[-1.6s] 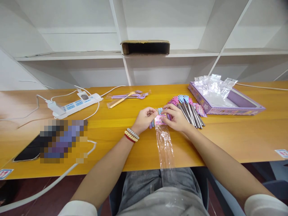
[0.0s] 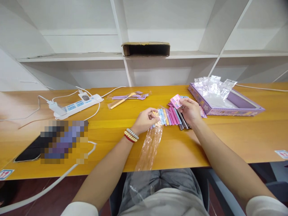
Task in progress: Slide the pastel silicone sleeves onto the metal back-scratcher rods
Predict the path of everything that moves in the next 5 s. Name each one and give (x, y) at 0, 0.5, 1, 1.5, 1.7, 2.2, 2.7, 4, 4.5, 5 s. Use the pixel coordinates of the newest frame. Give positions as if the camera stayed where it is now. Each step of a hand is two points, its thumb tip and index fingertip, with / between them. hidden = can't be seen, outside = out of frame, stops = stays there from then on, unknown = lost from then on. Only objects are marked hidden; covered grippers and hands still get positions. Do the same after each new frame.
clear plastic sleeve bag: (148, 153) (154, 150) (163, 149) (166, 151) (166, 145) (169, 150) (165, 151) (221, 89) hidden hidden
small pink label card: (176, 101) (171, 109) (166, 116) (164, 117) (166, 109) (200, 105) hidden hidden hidden hidden
left hand: (160, 119)/(158, 113) (160, 118)/(158, 113) (159, 117)/(157, 111) (159, 115)/(156, 111) (158, 115)/(156, 112) (158, 115)/(157, 114) (159, 116)/(158, 115) (143, 109)/(142, 105) (144, 111)/(143, 108) (144, 112)/(144, 109)
right hand: (179, 101)/(182, 102) (174, 107)/(175, 110) (169, 113)/(171, 115) (167, 114)/(169, 117) (170, 109)/(171, 111) (203, 98)/(201, 101) (199, 104)/(199, 103) (217, 88)/(221, 84) unknown

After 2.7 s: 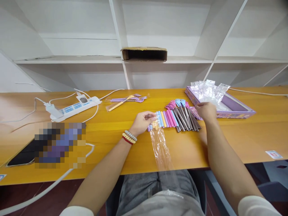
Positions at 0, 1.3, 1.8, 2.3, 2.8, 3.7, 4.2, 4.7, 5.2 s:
clear plastic sleeve bag: (162, 153) (215, 92) hidden hidden hidden hidden hidden hidden hidden
yellow telescopic back scratcher: (122, 103) (122, 103) (122, 103) (122, 103) (122, 103) (123, 105) (124, 106) (158, 100) (172, 111)
clear sleeve bag with pink label: (123, 102) (123, 102) (123, 102) (123, 102) (123, 102) (125, 103) (125, 104) (163, 97) (176, 109)
left hand: (157, 119)/(155, 117) (141, 112)/(140, 108) (142, 114)/(141, 111) (142, 114)/(142, 112) (142, 116)/(142, 114) (123, 112)/(116, 107) (121, 112)/(118, 111) (144, 110)/(145, 109) (157, 118)/(156, 114)
right hand: (195, 106)/(195, 106) (211, 91)/(215, 88) unknown

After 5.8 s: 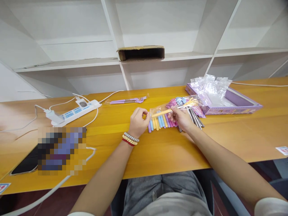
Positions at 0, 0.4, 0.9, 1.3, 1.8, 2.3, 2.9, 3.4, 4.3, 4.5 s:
yellow telescopic back scratcher: (175, 109) (174, 109) (175, 109) (175, 109) (175, 109) (175, 109) (173, 121) (164, 123) (140, 109) (140, 109)
clear sleeve bag with pink label: (178, 107) (178, 107) (178, 107) (178, 106) (178, 106) (179, 106) (171, 116) (165, 115) (127, 106) (129, 106)
left hand: (148, 114)/(147, 116) (149, 113)/(149, 116) (148, 114)/(148, 113) (150, 116)/(151, 114) (153, 115)/(154, 114) (151, 113)/(151, 112) (151, 113)/(152, 117) (167, 131)/(163, 121) (152, 110)/(149, 114) (151, 110)/(148, 113)
right hand: (171, 106)/(169, 117) (171, 107)/(169, 117) (171, 107)/(170, 117) (174, 106)/(172, 115) (174, 107)/(170, 116) (176, 106)/(172, 116) (170, 111)/(172, 119) (164, 118)/(166, 124) (162, 121)/(164, 121) (162, 121)/(165, 120)

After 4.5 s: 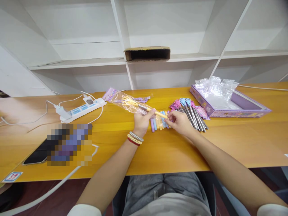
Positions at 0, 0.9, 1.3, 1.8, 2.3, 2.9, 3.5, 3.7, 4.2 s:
yellow telescopic back scratcher: (145, 108) (152, 111) (155, 112) (158, 109) (186, 88) (181, 98) (191, 112) (190, 113) (186, 112)
clear sleeve bag with pink label: (134, 105) (142, 109) (143, 110) (128, 107) (135, 115) (137, 128) (141, 124) (140, 121) (143, 116)
left hand: (156, 109)/(152, 112) (131, 101)/(133, 103) (133, 101)/(134, 104) (115, 103)/(117, 104) (123, 105)/(123, 105) (144, 113)/(138, 106) (145, 126)/(143, 118) (140, 128)/(146, 120) (144, 121)/(145, 118)
right hand: (165, 121)/(168, 120) (170, 118)/(172, 119) (170, 118)/(168, 120) (172, 114)/(168, 109) (188, 101)/(183, 105) (176, 110)/(178, 113) (180, 110)/(172, 112) (179, 110)/(171, 113) (177, 107)/(175, 113)

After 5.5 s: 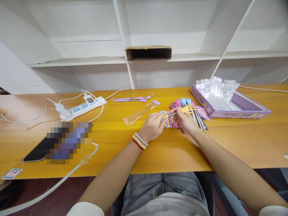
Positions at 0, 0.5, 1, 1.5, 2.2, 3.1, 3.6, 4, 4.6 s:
yellow telescopic back scratcher: (171, 115) (168, 121) (169, 118) (175, 108) (167, 110) (162, 106) (159, 114) (163, 115) (181, 112)
left hand: (166, 121)/(167, 115) (167, 124)/(167, 126) (167, 121)/(161, 124) (150, 112)/(142, 117) (108, 106)/(108, 112) (119, 105)/(119, 110) (156, 110)/(150, 117) (163, 114)/(160, 117) (166, 118)/(162, 118)
right hand: (178, 107)/(170, 113) (173, 115)/(168, 120) (182, 110)/(174, 118) (217, 92)/(209, 103) (251, 106)/(245, 110) (220, 97)/(221, 99) (180, 105)/(181, 105) (175, 108)/(175, 106) (180, 107)/(177, 106)

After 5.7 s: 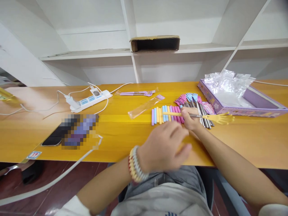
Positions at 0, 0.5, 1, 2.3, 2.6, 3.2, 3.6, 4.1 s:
yellow telescopic back scratcher: (194, 115) (194, 116) (195, 116) (196, 115) (194, 114) (191, 108) (190, 111) (189, 112)
right hand: (181, 111)/(184, 121) (181, 109)/(184, 120) (180, 110)/(188, 120) (182, 110)/(189, 119) (179, 109)/(184, 121) (181, 104)/(179, 116) (177, 107)/(178, 118) (178, 107)/(181, 119)

